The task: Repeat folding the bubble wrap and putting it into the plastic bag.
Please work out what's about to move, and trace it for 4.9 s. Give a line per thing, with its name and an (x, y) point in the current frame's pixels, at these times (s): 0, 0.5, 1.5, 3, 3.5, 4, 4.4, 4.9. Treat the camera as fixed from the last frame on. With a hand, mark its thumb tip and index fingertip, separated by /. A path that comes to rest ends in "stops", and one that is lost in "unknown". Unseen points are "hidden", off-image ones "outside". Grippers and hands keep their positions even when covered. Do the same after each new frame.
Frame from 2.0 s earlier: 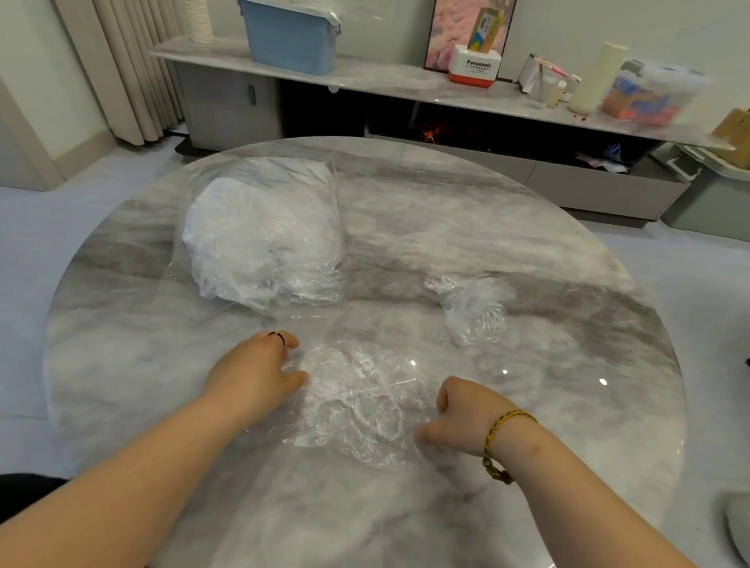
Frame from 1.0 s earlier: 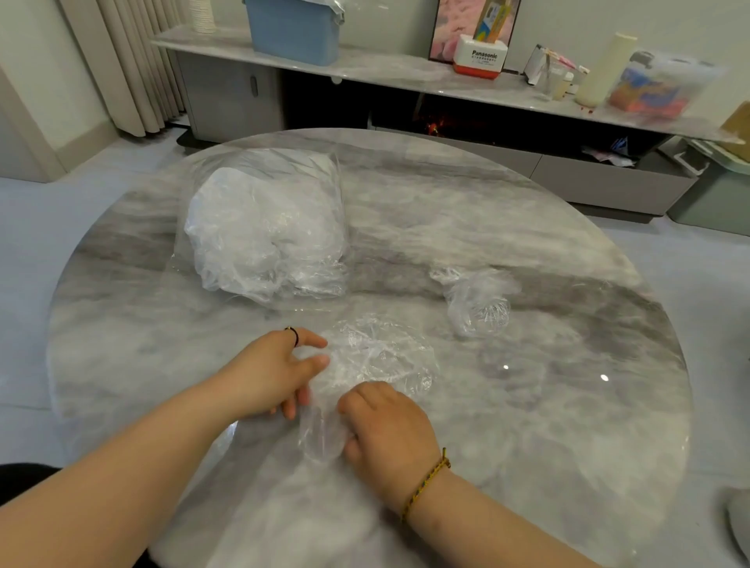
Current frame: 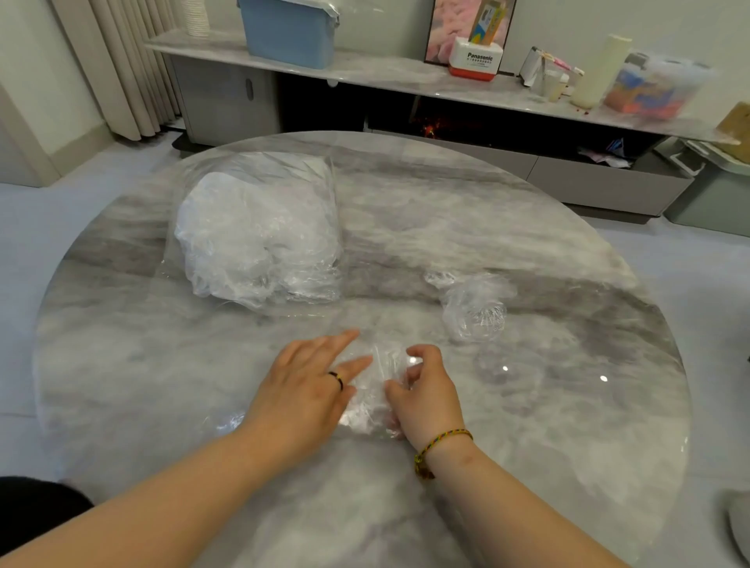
clear crumpled bubble wrap piece: (375, 392) (362, 415) (363, 410) (342, 307) (206, 228) (235, 223) hidden hidden
left hand: (356, 371)/(359, 360) (354, 406)/(343, 398) (366, 415)/(365, 343) (194, 239)/(158, 193) (154, 252)/(163, 238) (170, 250)/(178, 237) (167, 238)/(152, 196) (190, 252)/(197, 218)
right hand: (388, 373)/(395, 346) (362, 383)/(359, 349) (363, 382)/(369, 333) (355, 312)/(357, 303) (229, 222)/(221, 221) (251, 222)/(270, 202) (241, 212)/(267, 200) (370, 296)/(371, 280)

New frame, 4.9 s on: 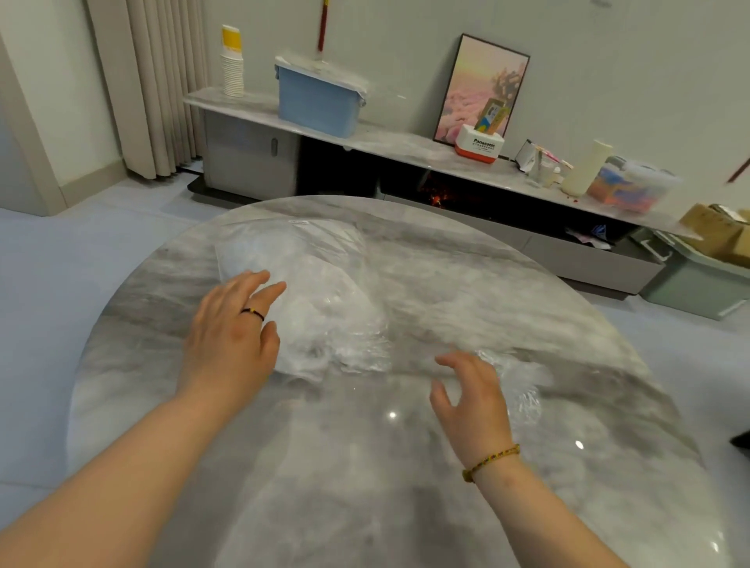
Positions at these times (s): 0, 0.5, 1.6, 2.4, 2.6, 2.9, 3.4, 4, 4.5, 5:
small clear bubble wrap piece: (516, 384) (536, 382) (463, 400) (417, 443) (414, 453) (428, 461) (412, 463) (414, 463) (420, 460) (420, 453)
left hand: (264, 328)/(273, 294) (383, 443)/(393, 433) (421, 424)/(446, 438) (390, 451)/(370, 470) (375, 423)/(369, 389) (438, 463)/(410, 444) (422, 482)/(388, 474) (423, 487)/(388, 483) (422, 544)/(442, 428) (410, 485)/(397, 507)
right hand: (431, 382)/(431, 364) (528, 388)/(572, 398) (509, 432)/(494, 437) (449, 462)/(459, 474) (467, 457)/(471, 417) (468, 458)/(449, 421) (449, 448)/(419, 470) (440, 457)/(419, 471) (445, 489)/(434, 495) (430, 534)/(415, 467)

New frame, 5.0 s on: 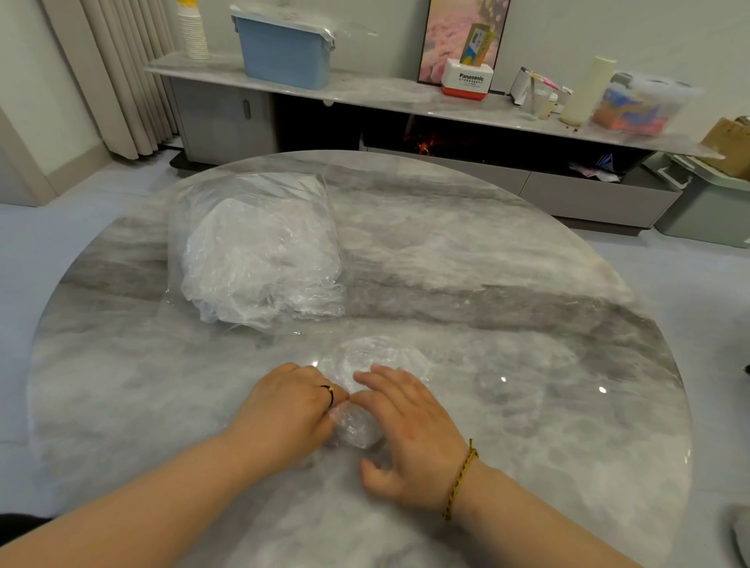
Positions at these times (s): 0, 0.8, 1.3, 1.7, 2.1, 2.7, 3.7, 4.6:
small clear bubble wrap piece: (366, 386) (377, 397) (383, 401) (379, 410) (374, 403) (381, 354) (272, 245) hidden
clear plastic bag of bubble wrap: (255, 251) (255, 251) (255, 251) (255, 251) (255, 251) (255, 251) (235, 234) (246, 260)
left hand: (343, 413)/(336, 435) (364, 409)/(368, 351) (379, 433)/(364, 418) (373, 429)/(359, 424) (342, 417)/(352, 421) (249, 273)/(247, 257) (217, 242)/(184, 207) (240, 276)/(260, 297)
right hand: (359, 454)/(348, 397) (400, 394)/(392, 343) (404, 385)/(411, 330) (394, 380)/(381, 409) (357, 445)/(371, 358) (377, 338)/(384, 357) (278, 225)/(299, 233) (281, 258)/(285, 256)

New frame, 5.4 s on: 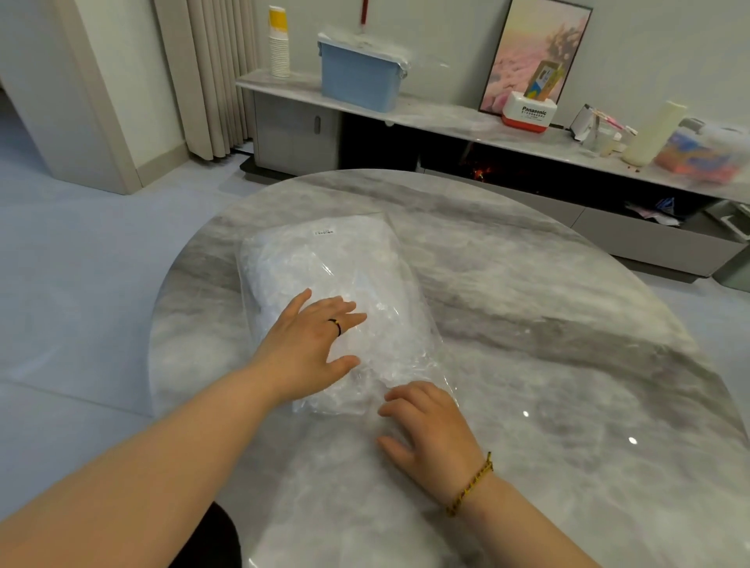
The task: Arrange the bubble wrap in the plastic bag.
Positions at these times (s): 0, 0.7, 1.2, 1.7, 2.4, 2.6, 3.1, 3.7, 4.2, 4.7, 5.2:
clear plastic bag of bubble wrap: (337, 310) (348, 305) (354, 311) (362, 317) (367, 315) (366, 318) (381, 321) (404, 337) (386, 324) (385, 324) (425, 347)
left hand: (377, 351)/(373, 295) (342, 352)/(360, 288) (351, 371)/(386, 303) (409, 391)/(432, 381) (385, 405)/(406, 399) (341, 418)/(363, 301) (285, 383)/(344, 312) (330, 395)/(359, 362) (302, 380)/(349, 359) (317, 365)/(350, 339) (372, 406)/(371, 402)
right hand: (375, 431)/(378, 406) (382, 429)/(379, 430) (415, 412)/(401, 384) (414, 409)/(401, 421) (414, 429)/(405, 427) (412, 428)/(404, 436) (405, 439)/(399, 448) (451, 502)/(439, 446) (499, 475)/(470, 422) (478, 407)/(475, 422) (524, 394)/(506, 393)

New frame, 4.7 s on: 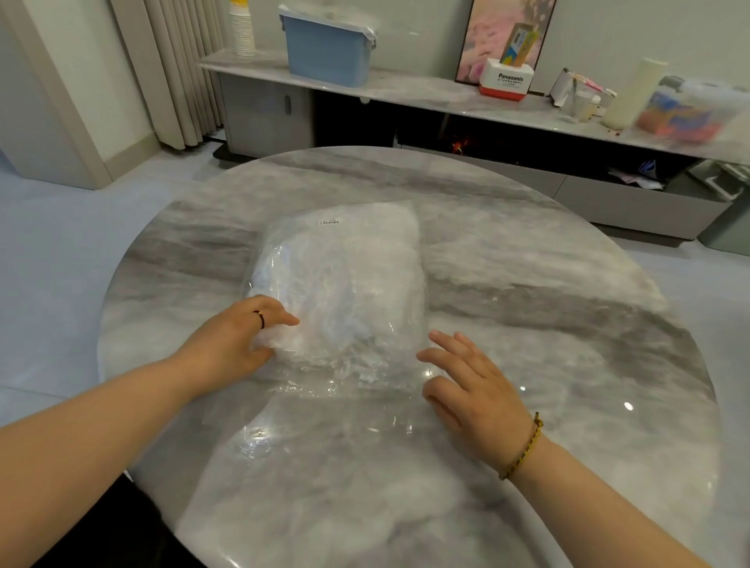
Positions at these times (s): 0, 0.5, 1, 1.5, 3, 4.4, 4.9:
clear plastic bag of bubble wrap: (340, 295) (369, 312) (366, 312) (370, 306) (388, 307) (408, 298) (398, 310)
left hand: (273, 340)/(304, 312) (309, 372)/(327, 373) (284, 412)/(282, 400) (283, 365)/(284, 364) (340, 322)/(364, 304) (345, 281)/(303, 255) (335, 289)/(313, 300)
right hand: (429, 370)/(428, 384) (466, 351)/(454, 353) (477, 362)/(476, 363) (485, 348)/(490, 360) (467, 365)/(470, 346) (457, 336)/(458, 319) (471, 357)/(483, 330)

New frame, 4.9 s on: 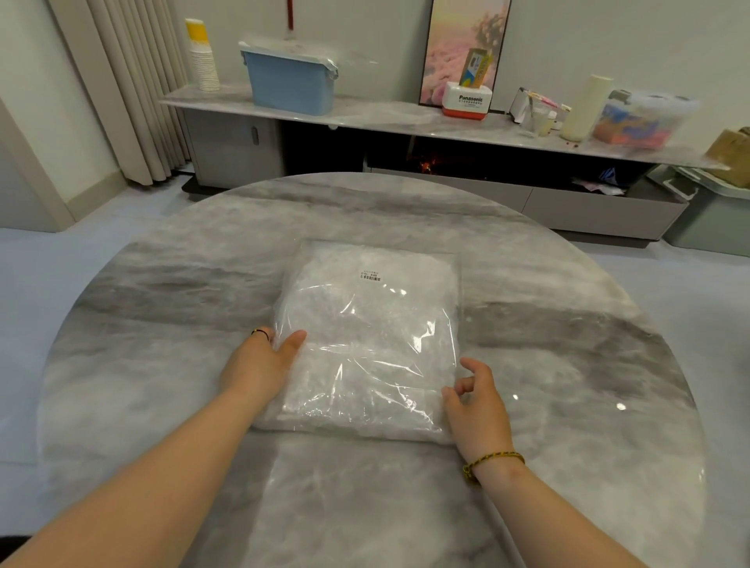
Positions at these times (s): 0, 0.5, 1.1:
clear plastic bag of bubble wrap: (367, 342) (313, 340) (267, 291)
left hand: (299, 325)/(278, 338) (243, 333)/(233, 349) (190, 280)/(191, 299)
right hand: (446, 386)/(456, 355) (415, 355)/(435, 343) (358, 294)/(356, 289)

